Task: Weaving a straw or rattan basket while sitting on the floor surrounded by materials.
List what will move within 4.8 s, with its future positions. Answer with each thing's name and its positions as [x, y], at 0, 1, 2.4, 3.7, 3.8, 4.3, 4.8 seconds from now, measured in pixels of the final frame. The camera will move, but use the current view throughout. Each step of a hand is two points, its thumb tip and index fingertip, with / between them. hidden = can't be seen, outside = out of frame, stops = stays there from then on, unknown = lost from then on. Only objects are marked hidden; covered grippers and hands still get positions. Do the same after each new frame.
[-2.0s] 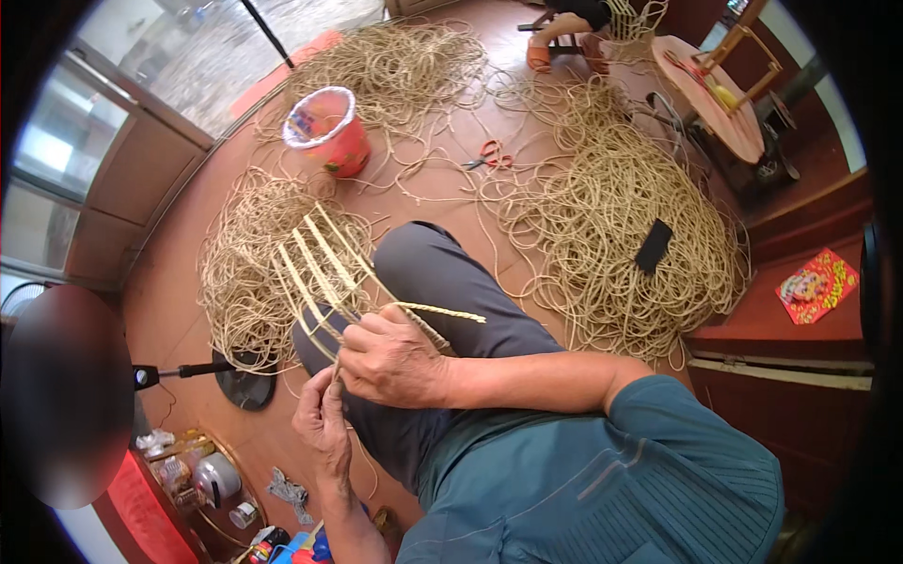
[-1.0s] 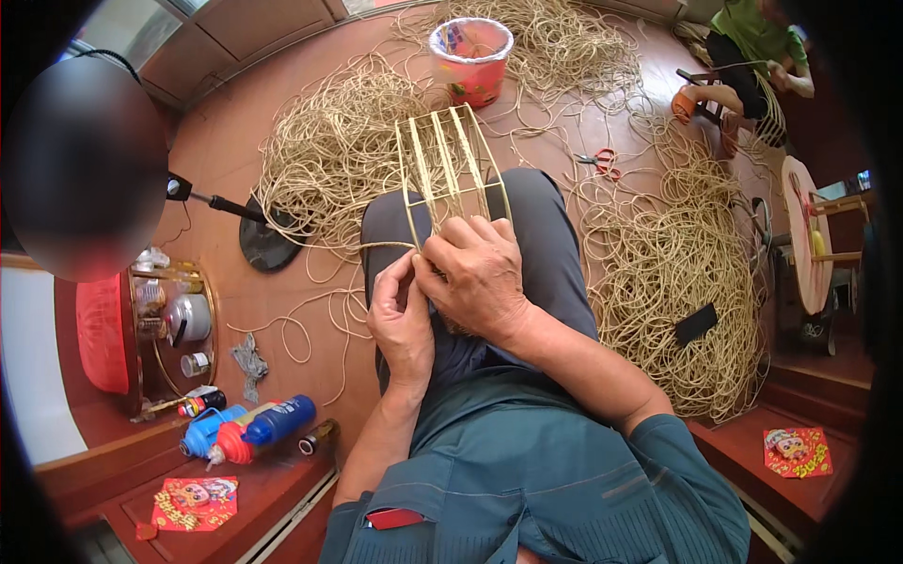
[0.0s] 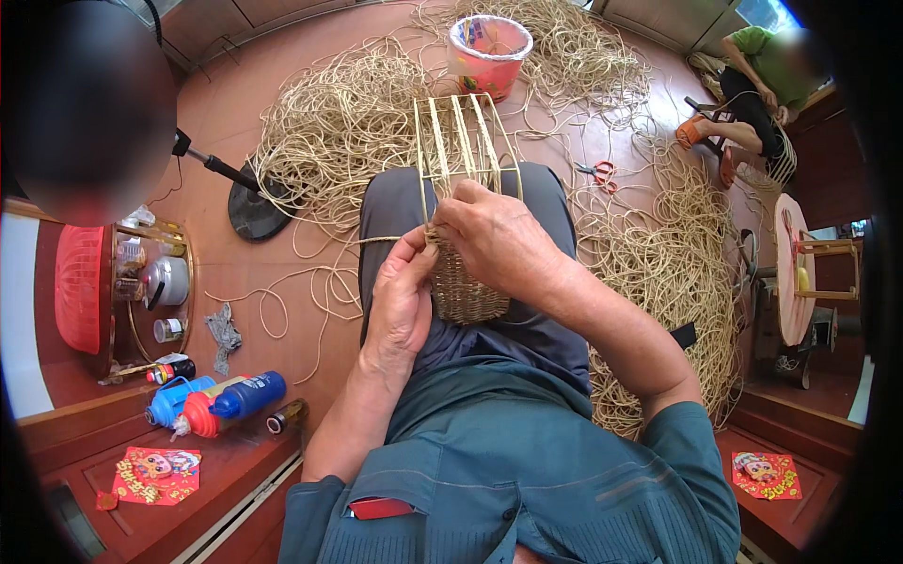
straw weaving cord: [388, 238] [468, 254] [462, 314] [479, 303] [488, 298] [483, 209] [499, 186]
left hand: [430, 248]/[437, 224] [202, 270]/[211, 261] [413, 236]/[413, 227] [431, 236]/[430, 222] [434, 239]/[438, 224] [443, 236]/[451, 224] [445, 234]/[451, 225]
right hand: [455, 233]/[453, 223] [710, 230]/[722, 246] [495, 244]/[494, 233] [487, 251]/[485, 240] [508, 245]/[502, 233] [533, 197]/[534, 194] [545, 138]/[546, 136]

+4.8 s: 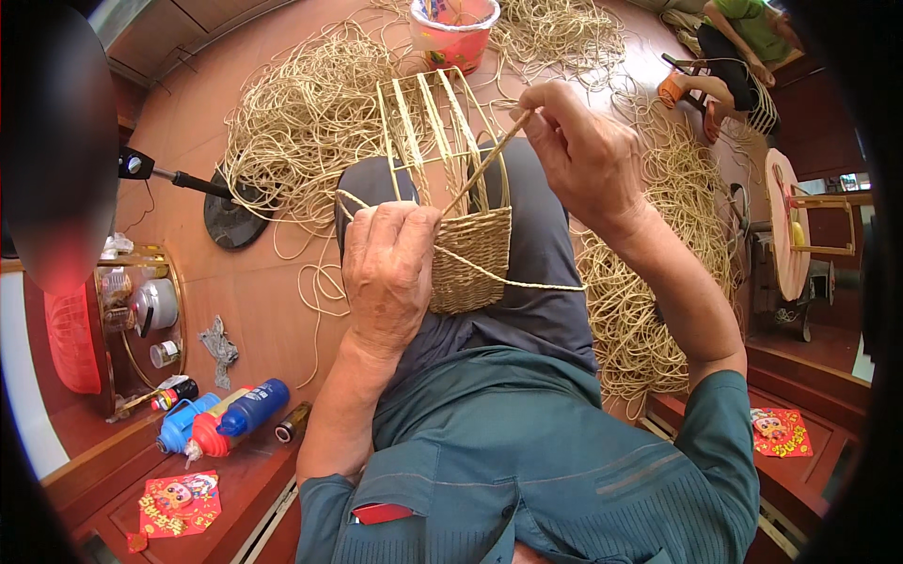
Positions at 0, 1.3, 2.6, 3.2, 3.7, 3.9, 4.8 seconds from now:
partly woven straw basket on a wire frame: [451, 202] [447, 193] [446, 189] stops
straw weaving cord: [483, 169] [469, 116] [461, 170] [471, 177] [475, 183] [475, 186] [483, 188]
left hand: [428, 226]/[433, 216] [458, 232]/[448, 223] [473, 238]/[494, 203] [467, 229]/[495, 202] [463, 233]/[492, 203] stops
right hand: [529, 111]/[530, 109] [463, 198]/[437, 126] [502, 187]/[501, 163] [509, 196]/[491, 153] [507, 200]/[497, 151] [504, 198]/[498, 150] [521, 207]/[525, 171]

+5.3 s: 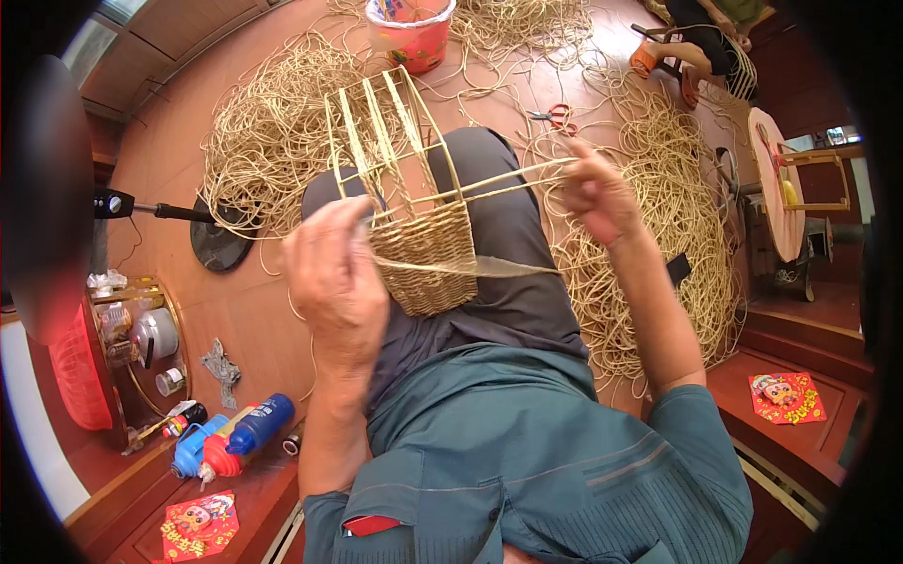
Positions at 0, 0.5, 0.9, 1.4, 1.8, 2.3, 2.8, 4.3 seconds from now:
straw weaving cord: [508, 180] [599, 203] [466, 200] [515, 204] [527, 175] [479, 158] [491, 165] [466, 155]
left hand: [354, 232]/[362, 203] [248, 234]/[254, 220] [333, 212]/[338, 199] [467, 216]/[468, 205] [474, 197]/[462, 201] [417, 197]/[404, 201] [434, 176]/[430, 170] [424, 172]/[422, 163]
right hand: [580, 170]/[577, 148] [741, 203]/[739, 198] [488, 203]/[481, 185] [676, 183]/[678, 183] [592, 203]/[590, 193] [446, 203]/[445, 180] [442, 191]/[451, 155] [487, 189]/[465, 169]

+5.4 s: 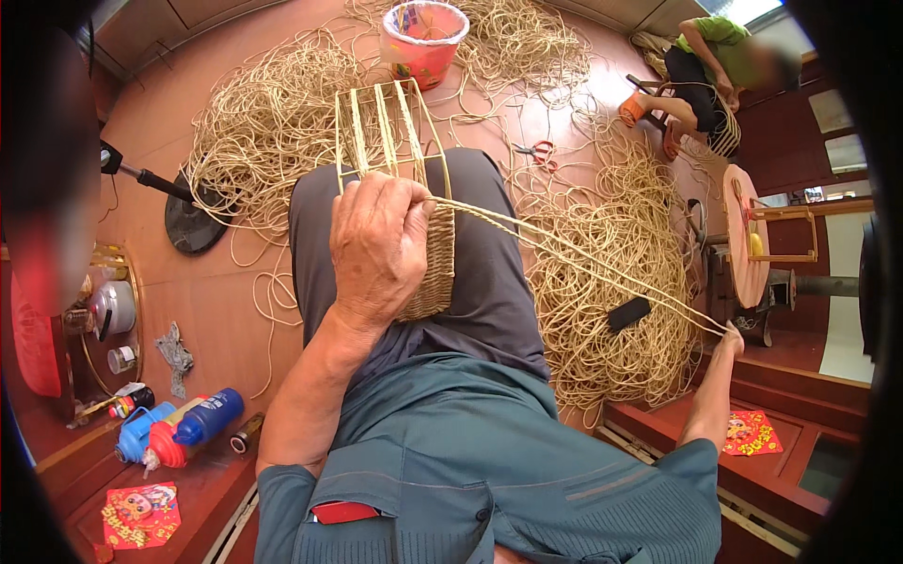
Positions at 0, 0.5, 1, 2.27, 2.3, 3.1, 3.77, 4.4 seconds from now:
straw weaving cord: [578, 261] [455, 203] [462, 173] [392, 170] [388, 169] [423, 162] [290, 206] [485, 192]
left hand: [427, 206]/[421, 203] [420, 200]/[411, 197] [423, 191]/[414, 190] [333, 204]/[330, 181] [323, 196]/[319, 177] [379, 197]/[359, 131] [187, 222]/[196, 217] [195, 250]/[192, 229]
right hand: [726, 314]/[727, 322] [479, 224]/[471, 189] [471, 241]/[462, 197] [416, 242]/[398, 207] [413, 246]/[395, 209] [396, 254]/[392, 219] [360, 236]/[370, 234] [350, 229]/[369, 235]

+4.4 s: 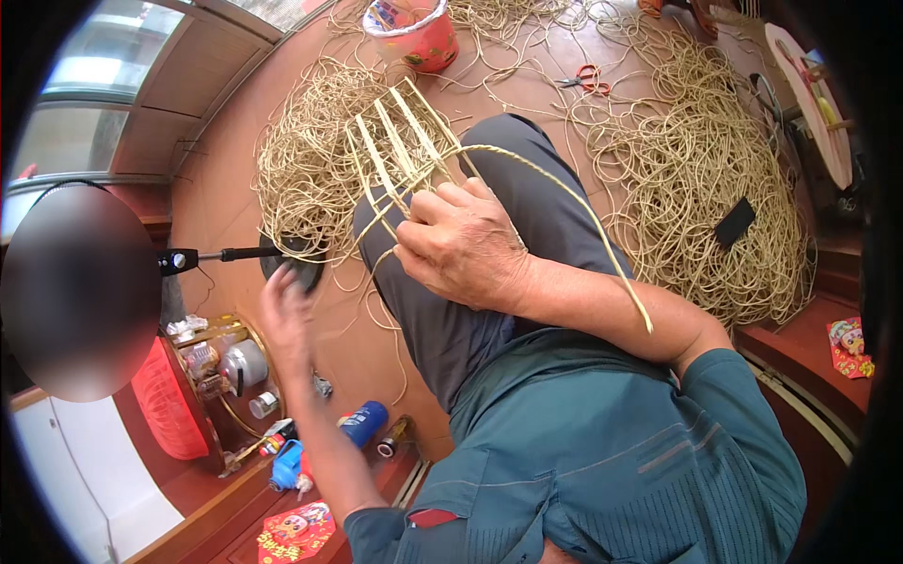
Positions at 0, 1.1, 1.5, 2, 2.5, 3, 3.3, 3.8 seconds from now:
partly woven straw basket on a wire frame: [430, 186] [437, 184] [437, 184] [442, 187] [448, 185] [460, 185] [468, 188] [472, 187]
straw weaving cord: [522, 159] [376, 250] [380, 255] [377, 264] [379, 263] [385, 266] [388, 268] [381, 273]
left hand: [291, 303]/[283, 286] [421, 255]/[399, 238] [418, 254]/[408, 243] [417, 252]/[415, 238] [420, 250]/[420, 237] [423, 252]/[426, 227] stops
right hand: [406, 248]/[425, 247] [406, 246]/[425, 243] [411, 243]/[426, 236] [410, 242]/[423, 228] [411, 242]/[424, 224] [426, 235]/[431, 226] [433, 225]/[435, 221] [433, 225]/[437, 214]

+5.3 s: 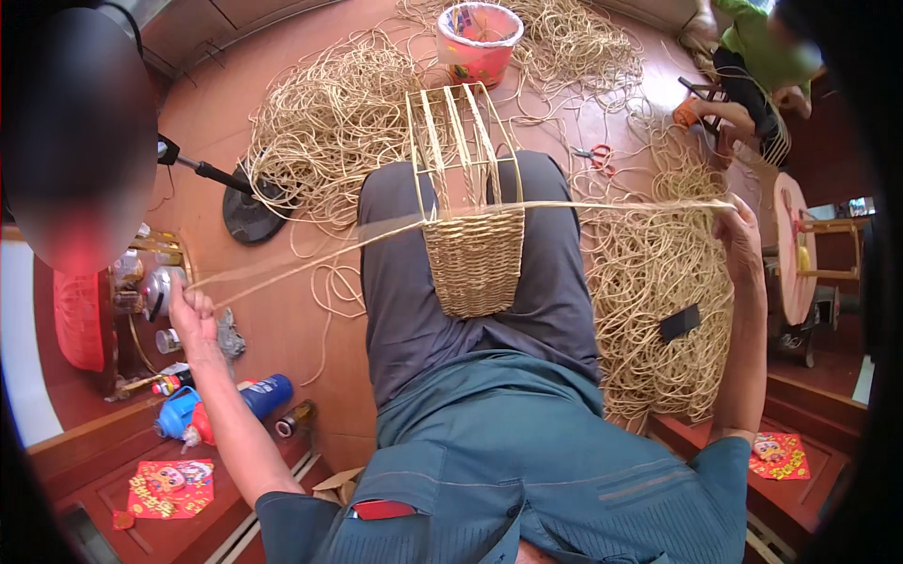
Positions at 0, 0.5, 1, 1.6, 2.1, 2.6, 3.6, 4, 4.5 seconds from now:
partly woven straw basket on a wire frame: [468, 204] [468, 206] [467, 208] [465, 204] [452, 197] [445, 196] [466, 202] stops
straw weaving cord: [473, 211] [484, 315] [482, 315] [487, 312] [489, 311] [482, 315] [508, 172] [485, 154] [467, 128]
left hand: [175, 276]/[186, 294] [416, 250]/[415, 239] [415, 221]/[417, 230] [440, 228]/[436, 251] [426, 231]/[424, 247] [398, 230]/[395, 220] [445, 221]/[451, 208] [456, 214]/[459, 205] [466, 214]/[461, 207]
right hand: [713, 206]/[712, 208] [533, 244]/[531, 229] [507, 230]/[503, 218] [448, 219]/[413, 189] [434, 229]/[395, 201] [431, 240]/[392, 205] [566, 163]/[556, 150] [510, 131]/[511, 127] [487, 193]/[473, 144]

